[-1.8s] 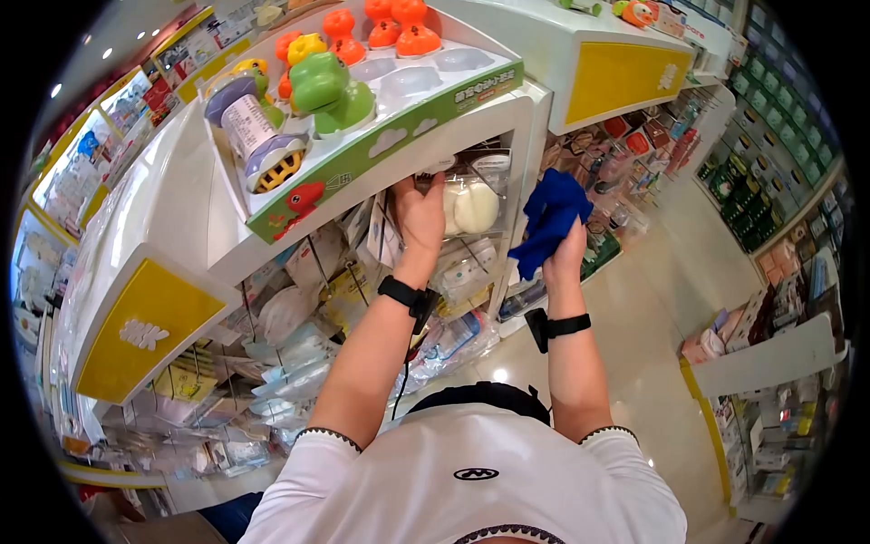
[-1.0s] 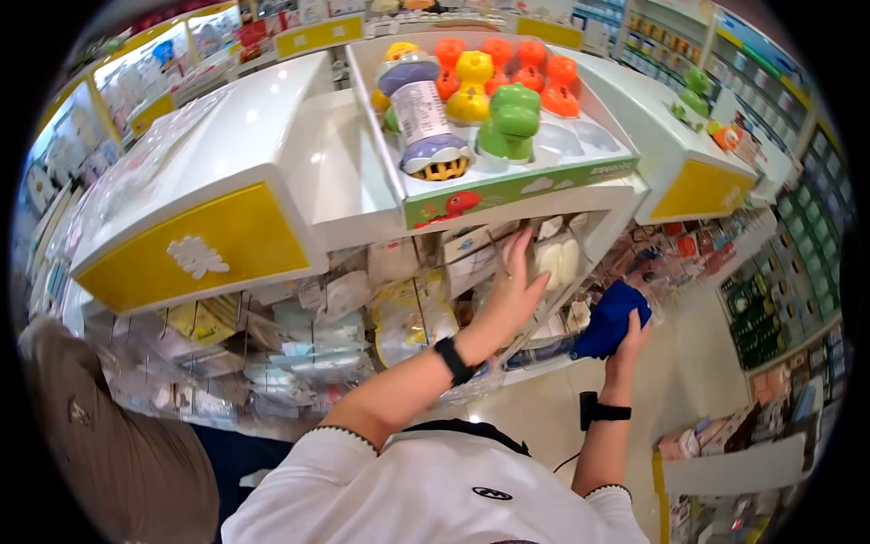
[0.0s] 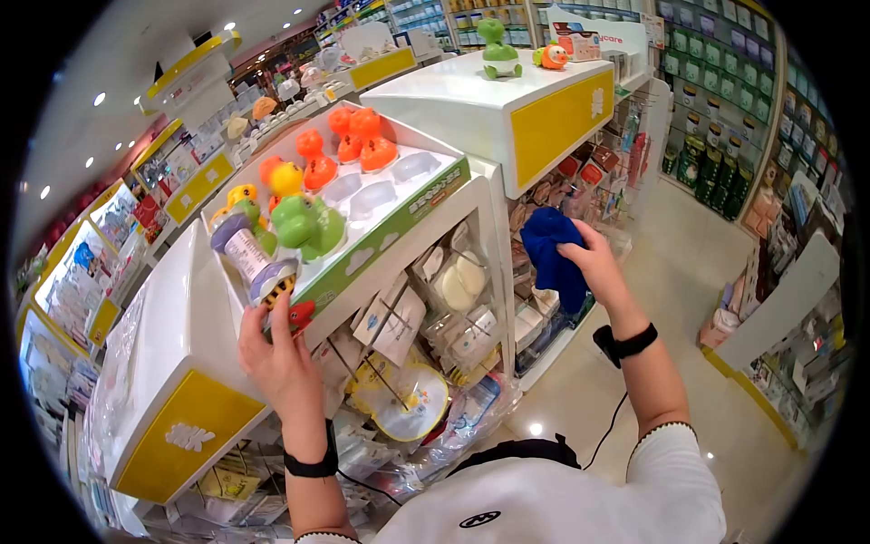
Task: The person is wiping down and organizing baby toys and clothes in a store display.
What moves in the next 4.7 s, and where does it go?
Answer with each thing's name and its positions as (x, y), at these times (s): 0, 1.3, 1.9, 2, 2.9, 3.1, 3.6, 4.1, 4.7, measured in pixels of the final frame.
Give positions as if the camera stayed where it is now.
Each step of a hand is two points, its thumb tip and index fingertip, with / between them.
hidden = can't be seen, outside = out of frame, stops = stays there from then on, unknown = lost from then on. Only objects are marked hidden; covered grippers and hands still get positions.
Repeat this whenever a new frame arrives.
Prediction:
blue cleaning cloth: (552, 254) (517, 192) (537, 260) (560, 244) (464, 192) (455, 197) (461, 216) (482, 169) (369, 232)
green display box of dinosaur toys: (340, 211) (341, 214) (317, 215) (317, 215) (311, 221) (295, 210) (306, 213) (299, 195) (280, 206)
left hand: (292, 337)/(283, 298) (355, 286)/(357, 254) (316, 324)/(296, 300) (276, 334)/(246, 320) (243, 306)/(264, 293) (212, 290)/(229, 284) (264, 264)/(299, 248) (241, 245)/(270, 229) (231, 240)/(259, 216)
right hand: (562, 248)/(556, 227) (528, 195)/(522, 166) (547, 246)/(540, 226) (565, 222)/(556, 195) (443, 156)/(416, 139) (433, 156)/(408, 145) (442, 182)/(428, 169) (490, 132)/(494, 118) (328, 290)/(311, 274)

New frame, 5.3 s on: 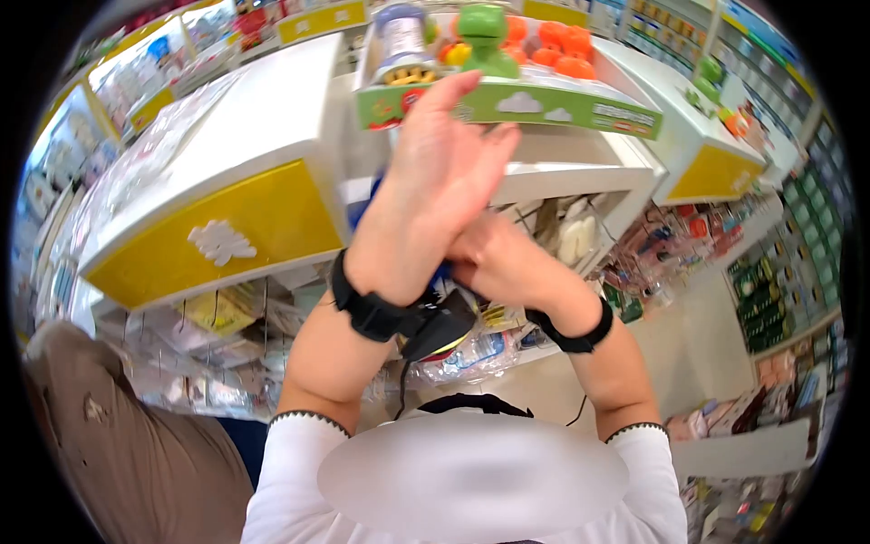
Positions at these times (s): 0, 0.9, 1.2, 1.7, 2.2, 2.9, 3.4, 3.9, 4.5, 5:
blue cleaning cloth: (367, 211) (671, 313) (680, 315) (705, 304) (760, 126) (781, 173) (780, 204) (772, 185) (777, 193) (695, 114)
green display box of dinosaur toys: (506, 75) (526, 94) stops
green dinosaur toy with white belly: (705, 86) (705, 86) (705, 86) (705, 86) (705, 86) (705, 86) (705, 88) (709, 92) (699, 86) (679, 50)
left hand: (474, 72)/(500, 71) (514, 158)/(534, 183) (663, 290)/(654, 255) (713, 269)/(716, 267) (705, 175)/(707, 165) (728, 112)/(723, 89) (710, 96)/(710, 87) (714, 102)/(712, 85) (705, 85)/(697, 79) (686, 59)/(678, 55)
right hand: (450, 267)/(423, 251) (693, 297)/(691, 280) (704, 286)/(689, 277) (709, 307)/(720, 269) (758, 130)/(761, 112) (780, 177)/(785, 153) (781, 211)/(782, 184) (773, 188)/(773, 161) (782, 190)/(777, 165) (685, 94)/(676, 74)

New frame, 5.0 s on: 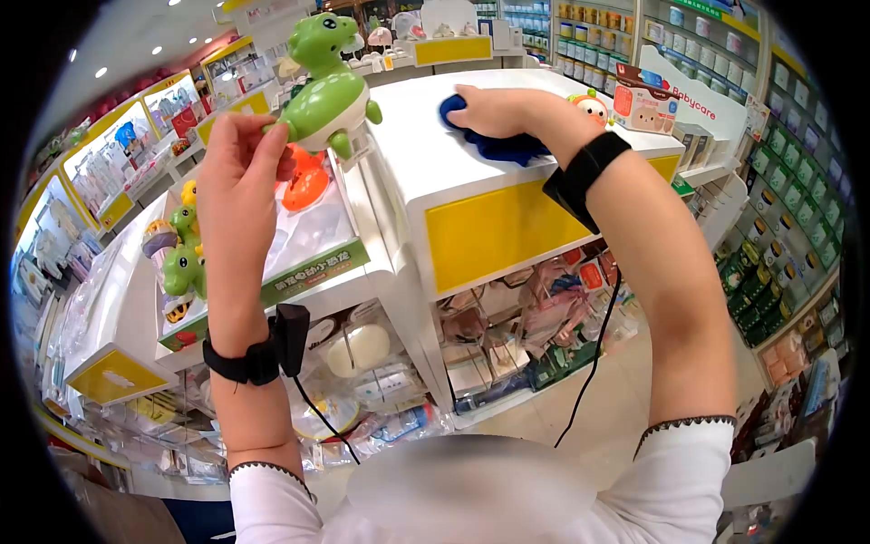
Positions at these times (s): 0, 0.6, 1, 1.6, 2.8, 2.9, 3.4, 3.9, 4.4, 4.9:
blue cleaning cloth: (492, 136) (590, 262) (654, 207) (617, 163) (563, 115) (570, 117) (676, 154) (685, 191) (751, 251) (748, 169)
green dinosaur toy with white belly: (328, 92) (394, 74) (440, 92) stops
orange caterpillar toy: (589, 109) (589, 109) (589, 109) (558, 94) (516, 108) stops
brown and pink product box with bear face: (644, 102) (644, 102) (644, 102) (644, 102) (644, 102) (644, 102) (644, 102) (644, 102) (648, 107) (639, 71)
left hand: (279, 128)/(276, 128) (362, 97)/(352, 98) (415, 105)/(400, 97) (462, 207)/(442, 156) (465, 202)/(447, 158) (464, 202)/(448, 158) (462, 206)/(447, 159) (592, 180)/(583, 139) (659, 100)/(599, 68) (652, 78)/(614, 49)
right hand: (450, 120)/(451, 92) (611, 264)/(600, 222) (650, 144)/(653, 130) (568, 105)/(568, 72) (563, 109)/(570, 97) (570, 113)/(577, 98) (684, 153)/(688, 138) (696, 173)/(687, 162) (763, 227)/(747, 215) (758, 164)/(753, 140)

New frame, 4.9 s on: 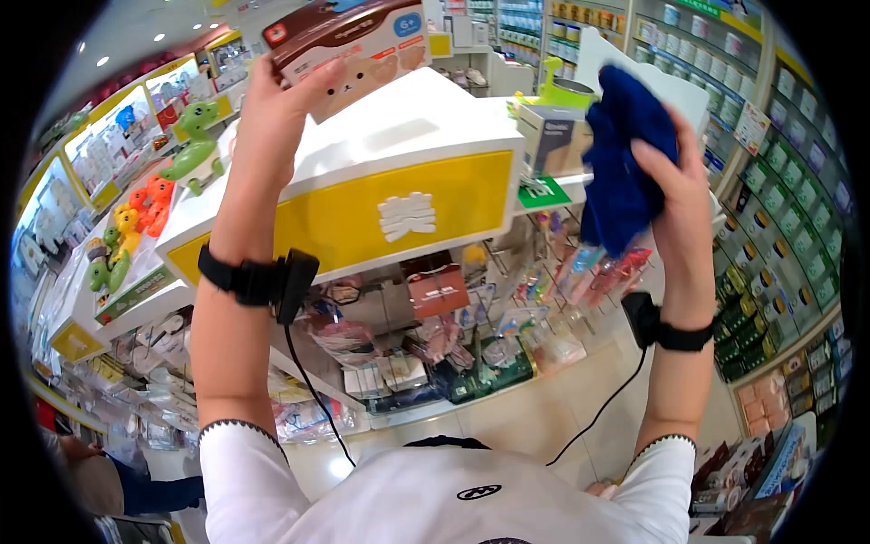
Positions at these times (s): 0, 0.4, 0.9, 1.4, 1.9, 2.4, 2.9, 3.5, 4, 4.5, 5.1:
blue cleaning cloth: (625, 156) (411, 107) (554, 159) (577, 345) (390, 410) (271, 370) (214, 474) (179, 434) (173, 431) (171, 444) (193, 472)
brown and pink product box with bear face: (351, 54) (287, 96) (329, 104) (326, 112) (326, 112) (326, 112) hidden hidden hidden hidden hidden
left hand: (333, 62)/(307, 47) (277, 119)/(253, 105) (322, 121)/(286, 97) (324, 228)/(307, 196) (388, 433)/(377, 405) (285, 506)/(289, 501) (212, 490)/(202, 478) (172, 434)/(176, 434) (155, 415)/(161, 412) (175, 428)/(179, 429) (190, 473)/(198, 455)
right hand: (641, 143)/(646, 104) (415, 113)/(403, 96) (569, 133)/(569, 109) (612, 326)/(585, 312) (398, 401)/(393, 385) (260, 360)/(263, 330) (204, 443)/(203, 448) (175, 421)/(175, 422) (174, 434)/(179, 427) (171, 440)/(174, 435) (185, 452)/(191, 451)

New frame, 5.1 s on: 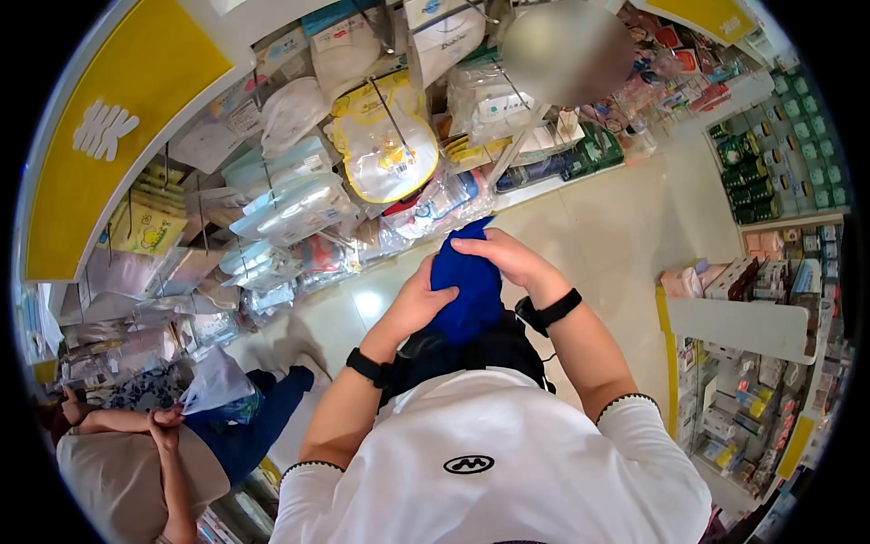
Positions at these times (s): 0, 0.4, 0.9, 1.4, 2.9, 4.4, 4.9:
blue cleaning cloth: (466, 283) (438, 295) (431, 283) (492, 270) (527, 245) (470, 232) (469, 225)
left hand: (458, 290)/(449, 254) (428, 271)/(437, 278) (426, 272)/(429, 260) (457, 277)/(451, 247) (431, 260)/(424, 253) (370, 206)/(371, 202) (365, 195)/(361, 185)
right hand: (458, 245)/(448, 246) (432, 289)/(422, 266) (435, 306)/(433, 258) (490, 261)/(496, 230) (523, 220)/(513, 236) (458, 218)/(451, 215) (459, 212)/(454, 211)

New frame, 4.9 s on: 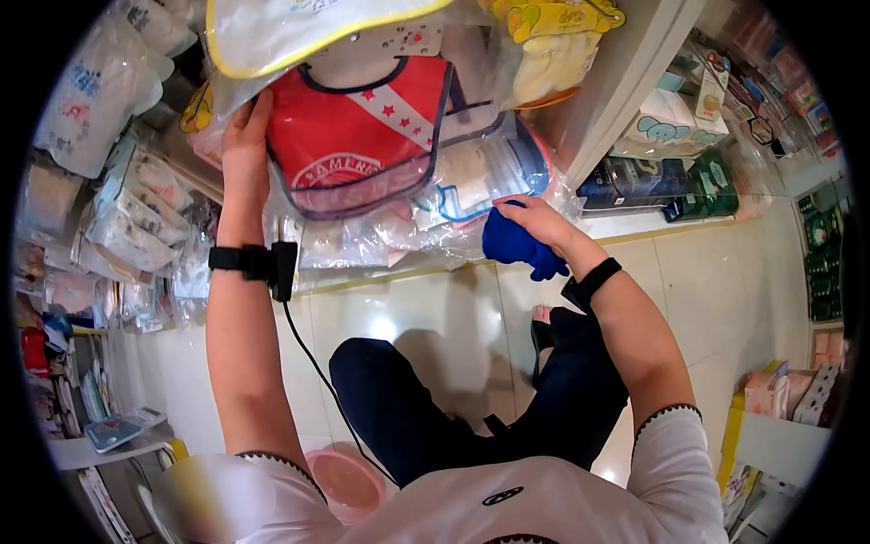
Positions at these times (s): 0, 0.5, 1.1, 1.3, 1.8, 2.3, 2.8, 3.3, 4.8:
blue cleaning cloth: (518, 242) (525, 254) (535, 263) (533, 266) (537, 268) (525, 239) (483, 212) (490, 211) (549, 276)
packaged red bib with stars: (357, 136) (339, 130) (378, 133) stops
packaged blue striped bib: (483, 174) (483, 174) (483, 174) (483, 174) (472, 197) (448, 234) (441, 244) (448, 250) (425, 308)
left hand: (263, 93)/(272, 81) (248, 96)/(256, 84) (406, 229)/(399, 231) (436, 232)/(437, 241) (442, 227)/(442, 231) (438, 248)/(442, 241) (426, 278)/(429, 270) (423, 288)/(421, 274) (382, 330)/(392, 319)
right hand: (501, 208)/(493, 207) (502, 224)/(502, 224) (508, 238)/(509, 229) (509, 242)/(510, 229) (512, 243)/(512, 234) (513, 228)/(506, 211) (494, 223)/(474, 216) (502, 226)/(483, 219) (548, 279)/(529, 263)

